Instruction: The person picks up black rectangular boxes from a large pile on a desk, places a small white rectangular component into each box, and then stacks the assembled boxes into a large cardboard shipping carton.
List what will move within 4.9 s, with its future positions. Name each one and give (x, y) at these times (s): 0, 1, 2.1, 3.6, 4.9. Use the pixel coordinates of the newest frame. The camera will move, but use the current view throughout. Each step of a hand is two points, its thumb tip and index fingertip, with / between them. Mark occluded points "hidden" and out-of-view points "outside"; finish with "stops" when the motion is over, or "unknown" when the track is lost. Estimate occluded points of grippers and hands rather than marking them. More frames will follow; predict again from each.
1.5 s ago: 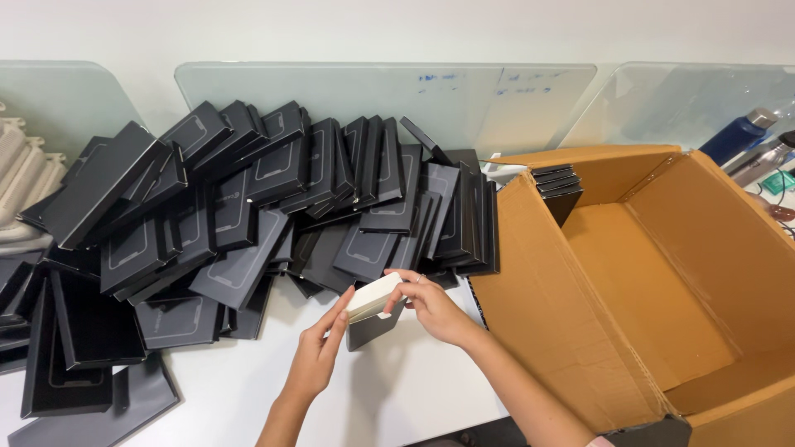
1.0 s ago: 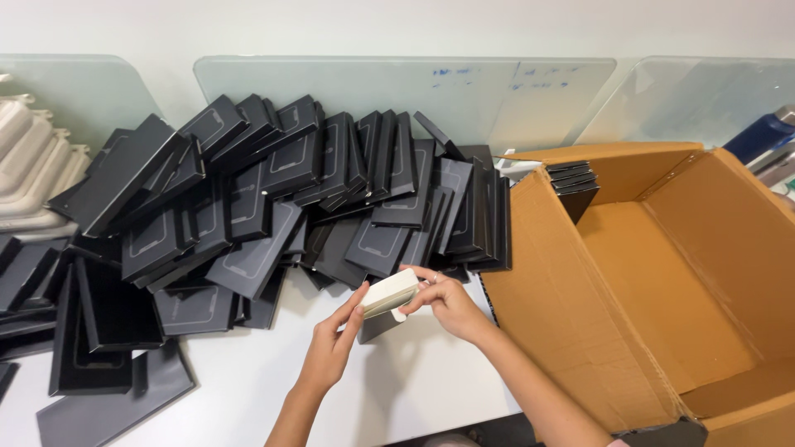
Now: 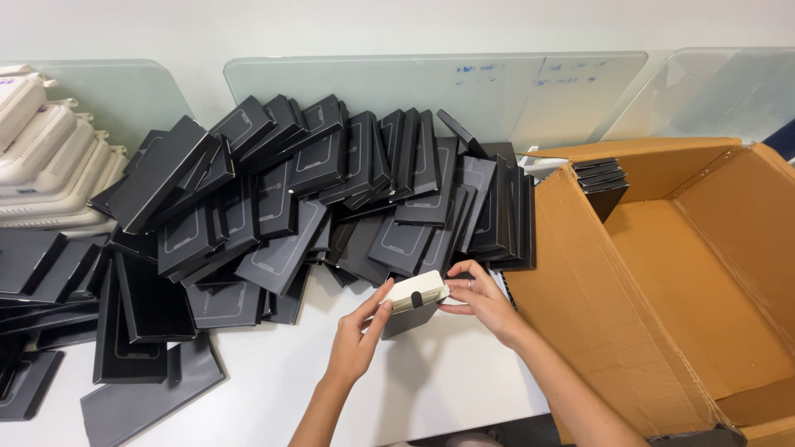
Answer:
black rectangular box: (412, 305) (406, 309) (406, 318) (480, 278) (600, 215)
left hand: (387, 303)/(390, 280) (398, 306)/(373, 266) (392, 307)/(397, 293) (476, 290)/(483, 274) (446, 233)/(436, 214)
right hand: (453, 284)/(450, 276) (437, 300)/(428, 273) (437, 301)/(423, 293) (451, 321)/(512, 257) (579, 232)/(657, 194)

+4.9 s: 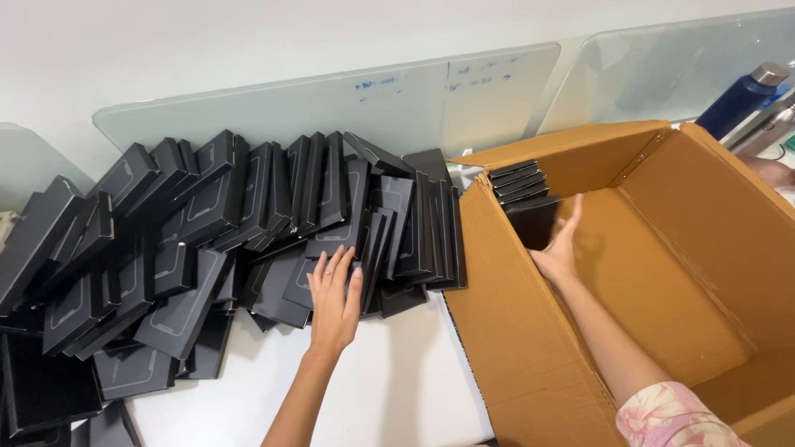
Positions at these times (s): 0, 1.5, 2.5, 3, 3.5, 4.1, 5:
black rectangular box: (333, 180) (338, 183) (393, 290) (296, 370) (306, 379) (307, 379) (308, 369)
left hand: (358, 274)/(351, 251) (311, 251)/(301, 242) (348, 335)/(331, 272) (294, 374)/(282, 342) (288, 380)/(285, 364) (299, 361)/(300, 350) (293, 370)/(301, 341)
right hand: (511, 245)/(583, 197) (356, 215)/(372, 206) (456, 273)/(442, 266) (340, 341)/(335, 332) (337, 362)/(336, 345) (331, 373)/(331, 354) (355, 350)/(324, 339)

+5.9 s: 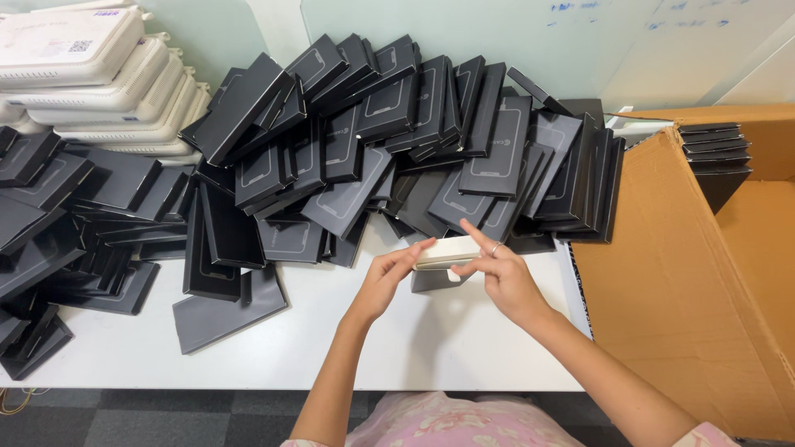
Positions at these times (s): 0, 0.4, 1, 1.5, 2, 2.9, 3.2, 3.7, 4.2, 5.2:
black rectangular box: (445, 263) (445, 265) (444, 268) (445, 267) (446, 266) (444, 275) (446, 277) (447, 274) (571, 235) (736, 225)
left hand: (414, 251)/(433, 242) (403, 252)/(430, 242) (417, 256)/(425, 244) (451, 257)/(430, 242) (448, 262)/(426, 241) (433, 261)/(434, 251) (433, 268)/(435, 260) (433, 284)/(437, 262) (567, 274)/(594, 245) (667, 218)/(644, 167)
right hand: (489, 271)/(456, 269) (486, 276)/(452, 266) (487, 261)/(470, 251) (478, 263)/(469, 248) (478, 262)/(476, 231) (477, 263)/(470, 253) (480, 268)/(471, 256) (483, 284)/(473, 252) (528, 269)/(642, 214) (671, 246)/(766, 216)

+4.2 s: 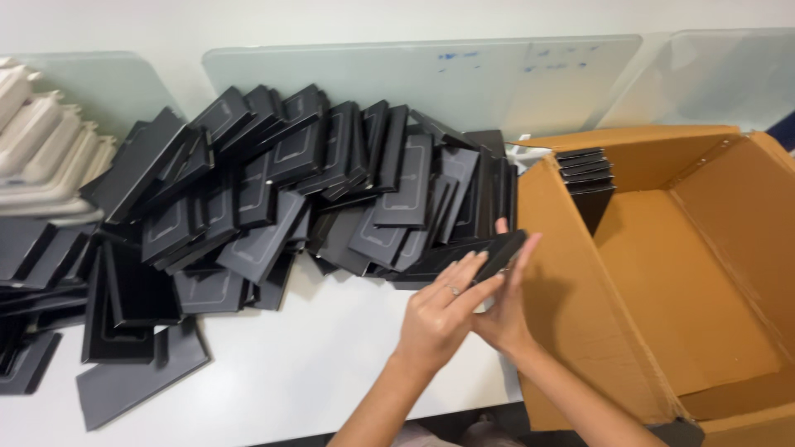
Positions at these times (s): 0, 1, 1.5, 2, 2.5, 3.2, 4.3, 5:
black rectangular box: (478, 263) (630, 234) (597, 231) (583, 220) (607, 214) stops
black rectangular box: (405, 181) (405, 181) (405, 181) (405, 181) (405, 181) (411, 177) (425, 250) (420, 293)
left hand: (480, 299)/(496, 271) (577, 231)/(554, 186) (578, 232)/(550, 187) (582, 228)/(555, 186) (509, 220)/(490, 197) (389, 217)/(378, 212) (415, 266)/(412, 246) (426, 301)/(417, 283)
right hand: (453, 294)/(540, 237) (582, 256)/(654, 223) (563, 254)/(624, 219) (565, 253)/(602, 221) (611, 221)/(683, 193) (423, 215)/(438, 206) (455, 254)/(449, 243) (439, 293)/(433, 276)

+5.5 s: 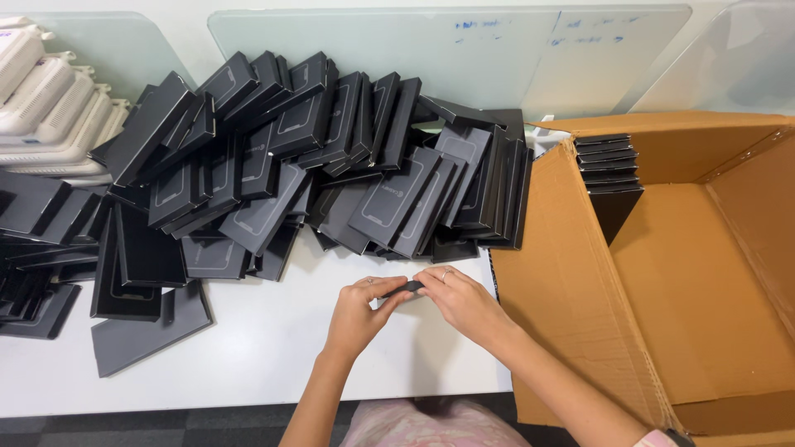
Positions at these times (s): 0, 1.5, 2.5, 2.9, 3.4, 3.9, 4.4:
black rectangular box: (404, 292) (406, 288) (408, 275) (403, 278) (407, 276) stops
left hand: (409, 296)/(405, 281) (400, 279)/(399, 270) (389, 273)/(387, 237) (401, 272)/(396, 248) (402, 268)/(398, 246) (378, 270)/(388, 251) (382, 268)/(390, 252)
right hand: (424, 294)/(422, 278) (422, 280)/(416, 270) (418, 257)/(430, 255) (421, 259)/(411, 255) (440, 269)/(413, 256) (445, 272)/(432, 269) (451, 276)/(426, 276)

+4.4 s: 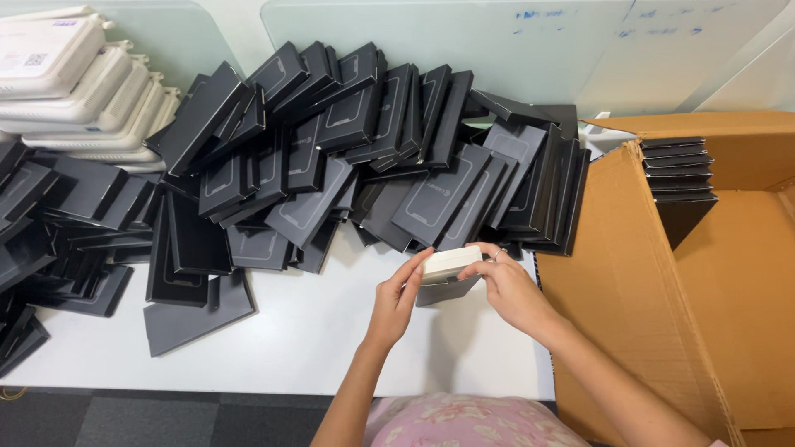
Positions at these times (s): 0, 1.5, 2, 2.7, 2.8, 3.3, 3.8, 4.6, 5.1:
black rectangular box: (448, 276) (450, 276) (451, 276) (451, 283) (452, 284) (449, 289) (449, 290) (464, 275) (681, 224)
left hand: (420, 271)/(428, 253) (420, 277)/(430, 253) (448, 276)/(428, 248) (453, 281)/(441, 252) (445, 282)/(438, 257) (432, 279)/(433, 268) (434, 287)/(436, 278) (454, 278)/(455, 261) (609, 269)/(633, 226)
right hand: (491, 282)/(464, 280) (496, 265)/(479, 256) (489, 269)/(484, 258) (485, 274)/(483, 265) (486, 276)/(483, 269) (482, 282)/(475, 272) (482, 281)/(475, 273) (461, 310)/(494, 255) (588, 242)/(747, 227)

